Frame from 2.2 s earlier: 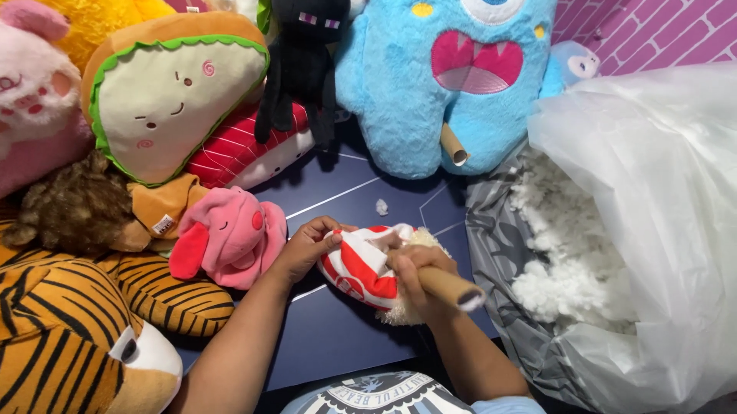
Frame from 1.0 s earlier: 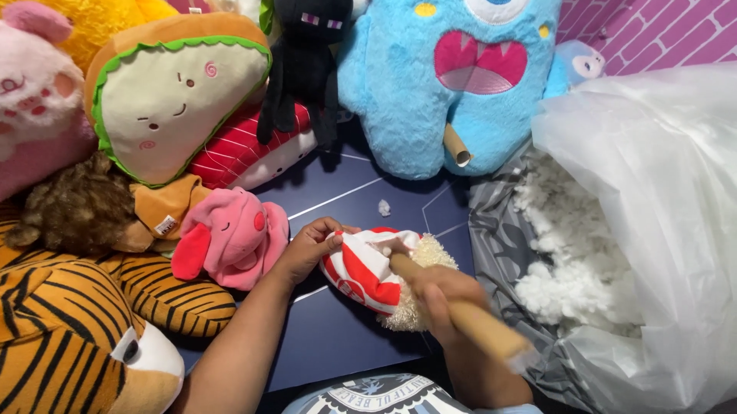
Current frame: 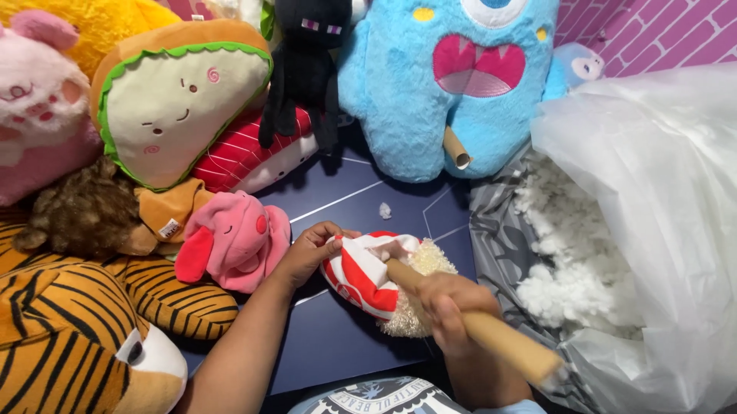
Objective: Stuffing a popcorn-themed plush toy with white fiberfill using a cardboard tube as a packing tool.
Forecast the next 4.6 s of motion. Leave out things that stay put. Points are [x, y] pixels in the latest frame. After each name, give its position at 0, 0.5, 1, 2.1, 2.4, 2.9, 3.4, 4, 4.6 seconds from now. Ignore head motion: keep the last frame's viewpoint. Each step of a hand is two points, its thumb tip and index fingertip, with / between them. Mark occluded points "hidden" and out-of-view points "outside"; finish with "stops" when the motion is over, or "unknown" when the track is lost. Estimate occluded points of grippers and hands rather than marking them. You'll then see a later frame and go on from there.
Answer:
red and white popcorn plush: [382, 281] [385, 282] [384, 281] [377, 275] [388, 284] [388, 291] [295, 304] [362, 280] [367, 254]
long cardboard tube: [458, 313] [469, 332] [458, 329] [433, 295] [525, 289] [584, 248] [372, 166] [376, 207] [376, 207]
left hand: [341, 244]/[337, 245] [344, 241]/[340, 241] [343, 239]/[340, 239] [340, 240]/[336, 241] [339, 275]/[347, 239] [338, 240]/[352, 238] [298, 224]/[304, 220] [307, 225]/[314, 228] [307, 212]/[315, 212]
right hand: [440, 305]/[444, 319] [473, 342]/[478, 358] [451, 331]/[456, 349] [403, 277]/[409, 287] [528, 289]/[538, 297] [672, 274]/[648, 272] [361, 188]/[366, 159] [368, 205]/[374, 196] [394, 202]/[388, 196]

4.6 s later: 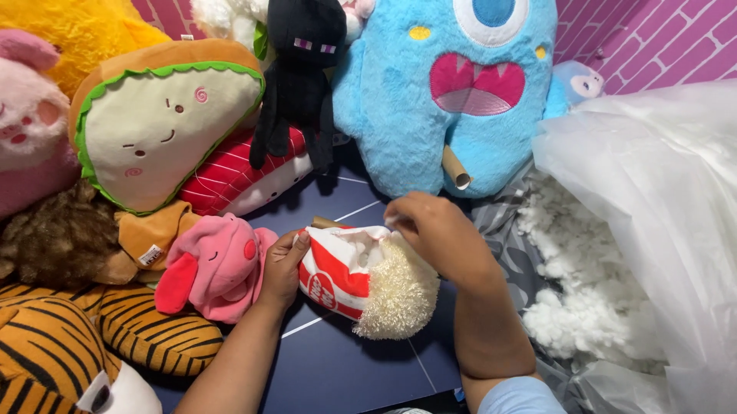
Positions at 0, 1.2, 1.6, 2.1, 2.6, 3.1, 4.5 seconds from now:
red and white popcorn plush: [367, 279] [367, 282] [368, 281] [367, 285] [355, 301] [364, 298] [364, 295]
long cardboard tube: [359, 229] [359, 229] [359, 229] [359, 229] [359, 229] [359, 229] [514, 252]
handful of white fiberfill: hidden hidden hidden [434, 217] [339, 227] [349, 235] [349, 235]
right hand: [396, 225]/[389, 219] [527, 173]/[568, 167] [509, 187]/[527, 173] [441, 245]/[426, 204] [352, 278]/[331, 256] [405, 230]/[409, 215] [581, 256]/[619, 230]

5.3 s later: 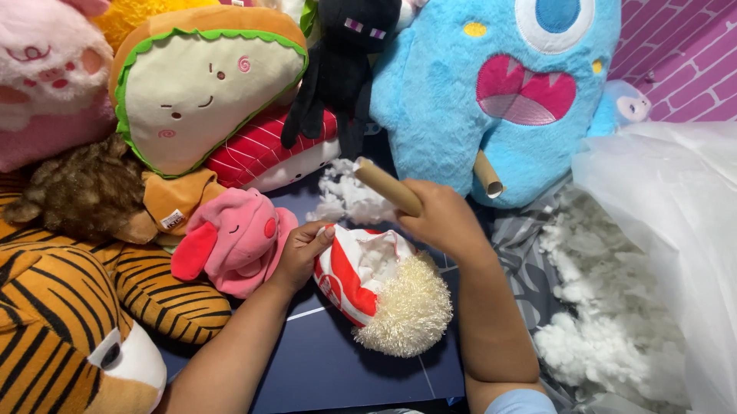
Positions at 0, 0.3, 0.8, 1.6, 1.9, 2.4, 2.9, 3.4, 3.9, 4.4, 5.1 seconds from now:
red and white popcorn plush: [381, 289] [378, 297] [382, 297] [375, 295] [380, 298] [373, 297] [380, 299] [379, 296] [370, 307] [379, 297] [373, 302]
long cardboard tube: [405, 200] [424, 262] [482, 275] [425, 233] [564, 311] [412, 239] [480, 266] [546, 294] [382, 233] [579, 322] [414, 270]
handful of white fiberfill: [349, 195] [393, 222] [394, 230] stops
right hand: [404, 224]/[394, 196] [420, 279]/[401, 248] [446, 305]/[445, 257] [386, 233]/[403, 252] [614, 320]/[594, 329] [375, 241]/[394, 265] [454, 261]/[460, 293] [548, 290]/[553, 311] [350, 245]/[366, 257] [602, 333]/[597, 335] [368, 285]/[400, 299]

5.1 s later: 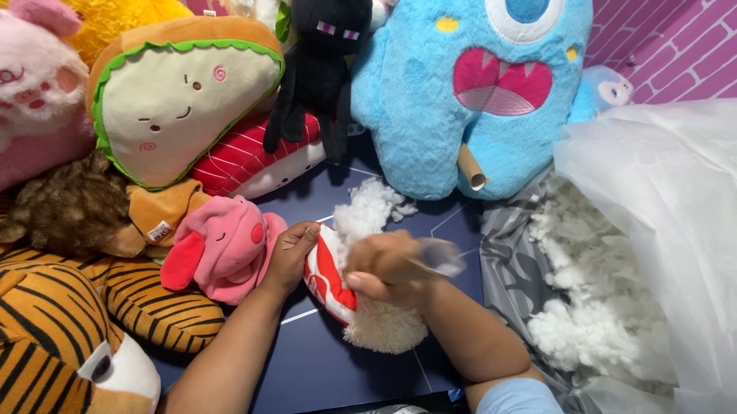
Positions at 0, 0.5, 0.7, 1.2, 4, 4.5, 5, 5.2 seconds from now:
long cardboard tube: [397, 265] [466, 262] [436, 263] [467, 280] hidden [397, 229] [461, 257] [370, 224]
right hand: [349, 282]/[383, 293] [447, 261]/[460, 273] [405, 268]/[427, 280] [437, 285]/[456, 297] unknown

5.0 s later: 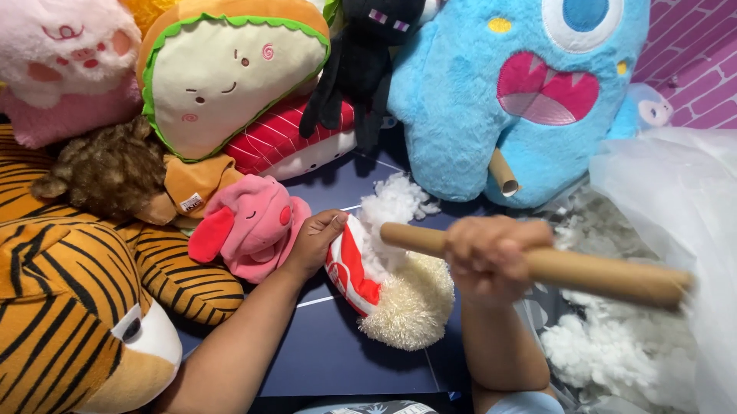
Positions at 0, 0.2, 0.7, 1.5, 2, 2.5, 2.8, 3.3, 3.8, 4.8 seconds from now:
long cardboard tube: [507, 258] [409, 216] [391, 227] [410, 225] [407, 223] [440, 227] [509, 260] [437, 245] [413, 219] [484, 237]
right hand: [497, 239]/[498, 256] [383, 216]/[395, 236] [369, 239]/[378, 257] [384, 235]/[399, 252] [376, 230]/[392, 246] [408, 224]/[421, 239] [488, 249]/[497, 262] [403, 244]/[422, 260] [387, 223]/[401, 236] [465, 219]/[474, 233]

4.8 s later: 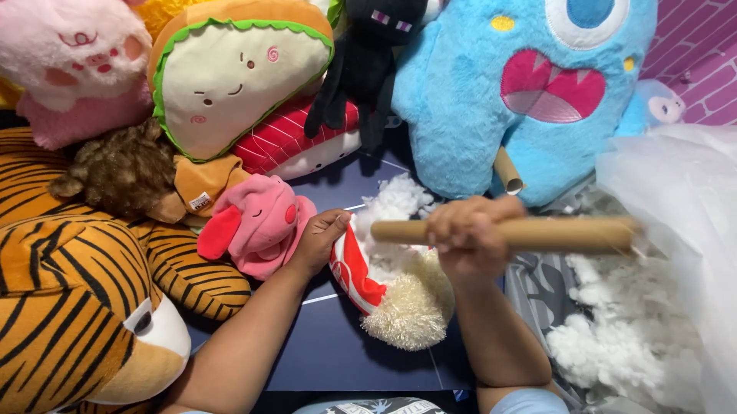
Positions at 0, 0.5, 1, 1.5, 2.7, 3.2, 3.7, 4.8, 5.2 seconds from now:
long cardboard tube: [486, 233] [540, 250] [502, 234] [482, 203] [527, 274] [505, 279] [491, 255] [448, 222] [431, 233]
right hand: [467, 215]/[476, 230] [563, 229]/[547, 248] [493, 218]/[492, 234] [515, 183]/[483, 200] [507, 262]/[509, 283] [480, 271]/[486, 289] [482, 237]/[478, 254] [437, 210]/[436, 222] [403, 222]/[419, 238]

